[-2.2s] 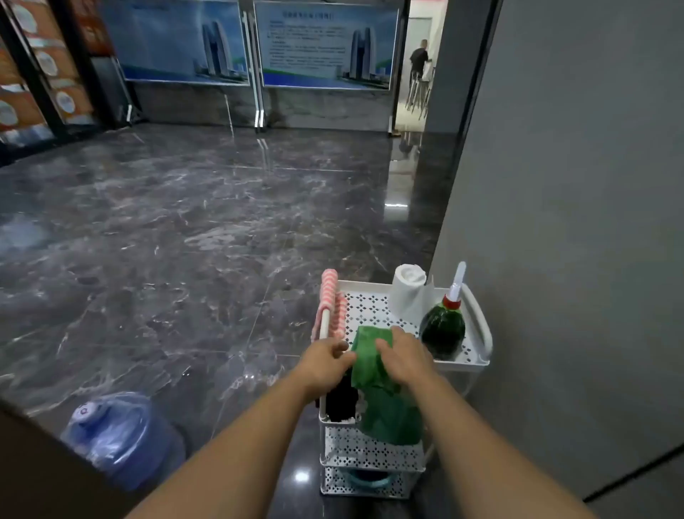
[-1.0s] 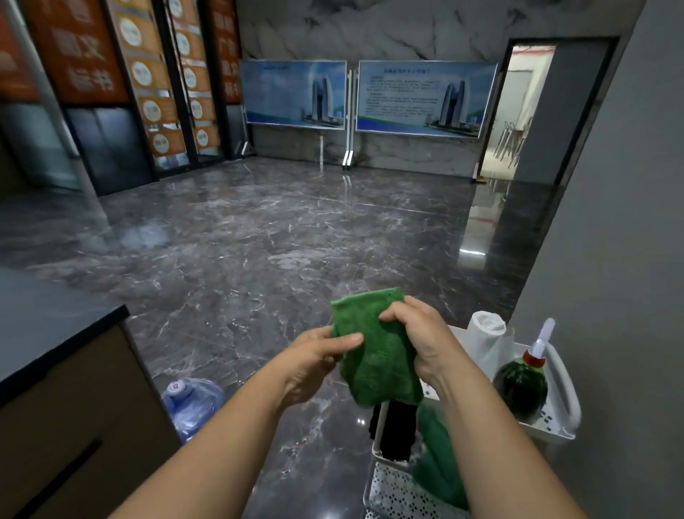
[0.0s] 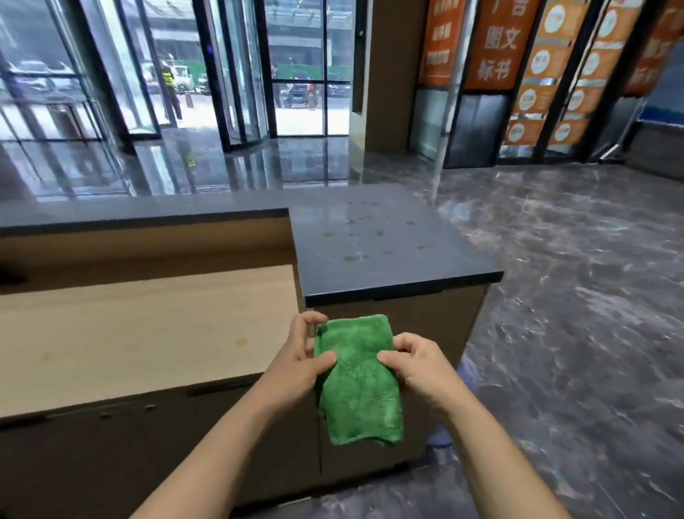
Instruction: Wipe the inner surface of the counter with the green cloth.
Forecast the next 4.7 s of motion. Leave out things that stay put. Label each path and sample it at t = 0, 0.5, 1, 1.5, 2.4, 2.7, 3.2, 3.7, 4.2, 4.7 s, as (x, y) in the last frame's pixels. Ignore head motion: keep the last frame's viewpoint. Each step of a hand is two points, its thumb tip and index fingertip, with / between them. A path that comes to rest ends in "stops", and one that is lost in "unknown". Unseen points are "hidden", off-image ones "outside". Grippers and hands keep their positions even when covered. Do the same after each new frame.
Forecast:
green cloth: (358, 379) (236, 385) (224, 341) (226, 344) (260, 314) (199, 336) (271, 328) (243, 344) (195, 349) (273, 308)
left hand: (331, 356)/(330, 330) (213, 383)/(224, 360) (214, 340)/(220, 324) (185, 351)/(183, 319) (155, 369)/(167, 336) (155, 377)/(166, 343) (159, 379)/(165, 344) (160, 378)/(165, 344) (161, 377)/(164, 345) (163, 343)/(154, 336)
right hand: (379, 362)/(382, 360) (252, 357)/(260, 359) (241, 321)/(246, 321) (229, 338)/(247, 322) (251, 311)/(259, 295) (169, 341)/(176, 322) (259, 331)/(270, 314) (234, 351)/(240, 337) (173, 360)/(177, 334) (257, 307)/(269, 292)

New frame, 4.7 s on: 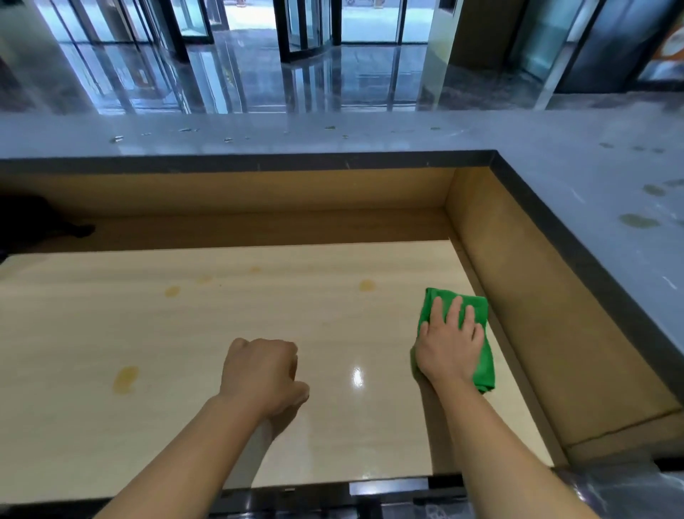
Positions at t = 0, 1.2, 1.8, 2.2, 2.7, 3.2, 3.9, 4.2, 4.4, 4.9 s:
green cloth: (457, 326) (353, 272) (331, 270) (434, 249) (350, 242) (350, 241) (357, 240) (393, 235) (428, 236) (295, 235)
left hand: (305, 385)/(289, 370) (313, 351)/(295, 294) (310, 353)/(293, 298) (319, 331)/(300, 294) (323, 323)/(303, 277) (321, 322)/(302, 262) (322, 321)/(302, 257) (323, 322)/(300, 258) (324, 321)/(300, 257) (263, 293)/(262, 272)
right hand: (428, 321)/(443, 294) (337, 284)/(335, 260) (306, 282)/(302, 256) (420, 246)/(423, 233) (335, 249)/(330, 238) (326, 244)/(321, 230) (337, 245)/(333, 230) (381, 234)/(375, 231) (411, 233)/(414, 240) (277, 237)/(270, 220)

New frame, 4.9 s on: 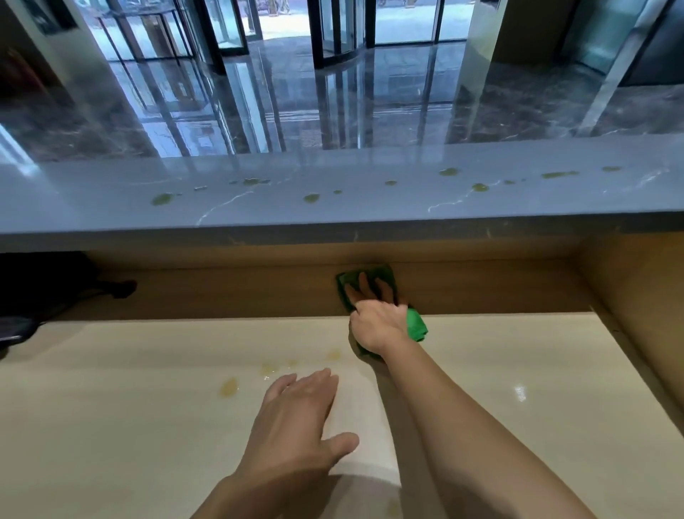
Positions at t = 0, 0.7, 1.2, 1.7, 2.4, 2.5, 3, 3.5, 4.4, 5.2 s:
green cloth: (378, 304) (435, 305) (248, 317) (420, 322) (364, 341) (418, 347) (250, 408) (449, 417) (465, 497) outside
left hand: (362, 424)/(351, 378) (253, 465)/(253, 416) (241, 457)/(252, 405) (254, 457)/(250, 396) (218, 464)/(214, 406) outside/(205, 456) outside/(189, 464) outside/(192, 476) outside/(194, 473) outside
right hand: (356, 307)/(343, 281) (417, 308)/(417, 279) (229, 347)/(215, 311) (410, 332)/(406, 303) (363, 366)/(344, 324) (419, 372)/(406, 330) (224, 442)/(218, 383) (429, 438)/(427, 387) outside/(429, 448) outside

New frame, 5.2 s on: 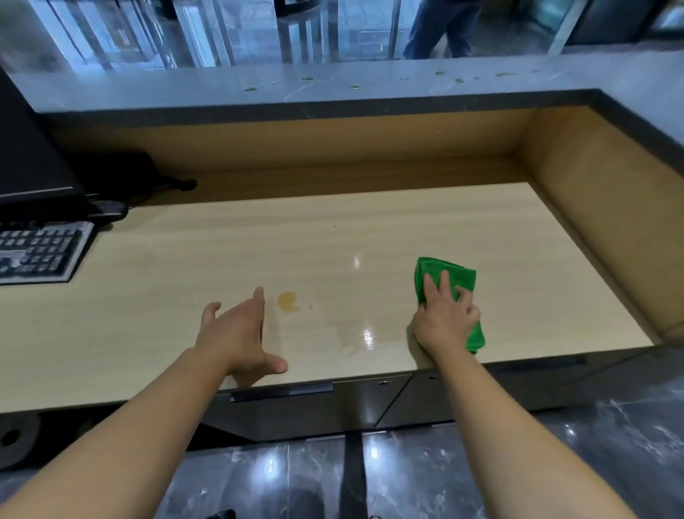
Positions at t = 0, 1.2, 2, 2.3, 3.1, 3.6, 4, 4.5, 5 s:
green cloth: (449, 291) (227, 344) (196, 336) (265, 288) (262, 244) (196, 255) (281, 204) (241, 205) (249, 194)
left hand: (292, 362)/(260, 284) (184, 365)/(173, 294) (129, 374)/(130, 296) (133, 371)/(138, 296) (185, 314)/(151, 280) (186, 318)/(145, 250) (187, 318)/(154, 250) (206, 277)/(173, 227) (211, 266)/(175, 217)
right hand: (425, 310)/(430, 271) (200, 375)/(202, 333) (177, 364)/(162, 318) (258, 302)/(245, 268) (251, 252)/(241, 232) (181, 280)/(156, 246) (269, 209)/(266, 190) (233, 207)/(220, 195) (232, 203)/(223, 187)

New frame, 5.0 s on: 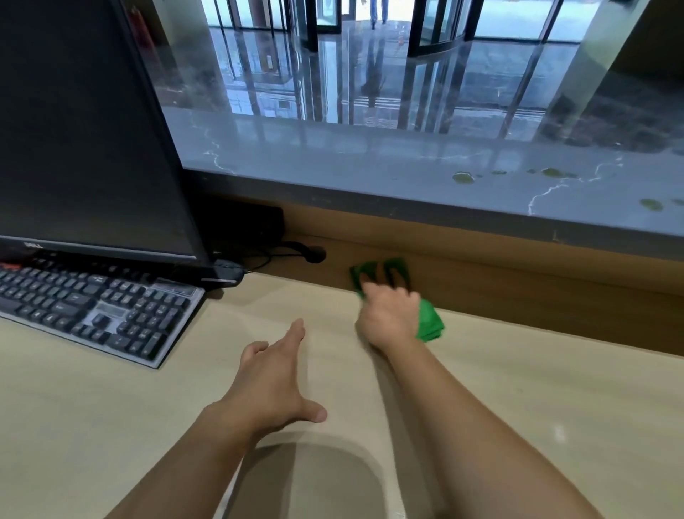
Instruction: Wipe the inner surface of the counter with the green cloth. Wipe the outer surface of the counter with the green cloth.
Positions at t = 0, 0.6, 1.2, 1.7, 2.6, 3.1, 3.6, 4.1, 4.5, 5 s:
green cloth: (393, 294) (467, 295) (383, 379) (548, 406) (458, 419) (541, 308) (422, 129) (324, 156) (264, 158) (471, 173)
left hand: (334, 414)/(299, 313) (335, 410)/(301, 310) (334, 420)/(319, 330) (351, 466)/(347, 362) (326, 377)/(353, 263) (374, 326)/(402, 209) (286, 264)/(284, 182) (258, 229)/(235, 151) (253, 237)/(232, 158) (359, 217)/(345, 137)
right hand: (369, 303)/(361, 274) (453, 299)/(450, 266) (373, 406)/(359, 352) (509, 402)/(524, 360) (412, 414)/(402, 384) (577, 283)/(524, 272) (445, 126)/(428, 92) (310, 165)/(298, 154) (265, 168)/(240, 148) (482, 177)/(444, 149)

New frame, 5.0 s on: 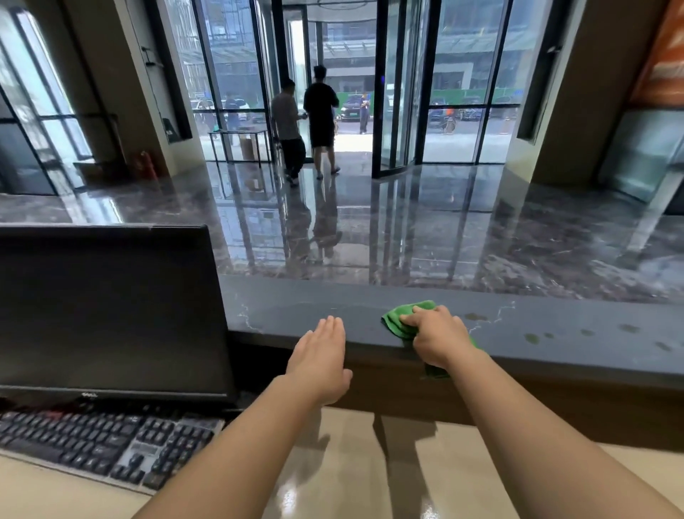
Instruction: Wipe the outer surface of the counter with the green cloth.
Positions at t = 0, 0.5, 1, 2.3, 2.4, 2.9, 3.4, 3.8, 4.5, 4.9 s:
green cloth: (419, 325) (301, 297) (374, 296) (397, 319) (434, 321) (395, 327) (300, 332) (352, 334) (536, 353) (561, 358)
left hand: (352, 362)/(338, 309) (298, 359)/(301, 324) (293, 353)/(300, 325) (331, 365)/(332, 319) (341, 367)/(342, 322) (311, 380)/(311, 333) (279, 392)/(275, 350) (330, 392)/(324, 350) (528, 413)/(502, 363) (554, 416)/(522, 362)
right hand: (425, 330)/(401, 308) (295, 311)/(282, 297) (380, 302)/(364, 283) (398, 324)/(376, 300) (436, 327)/(415, 301) (383, 334)/(370, 316) (288, 360)/(271, 340) (340, 367)/(319, 343) (539, 393)/(497, 364) (560, 401)/(517, 365)

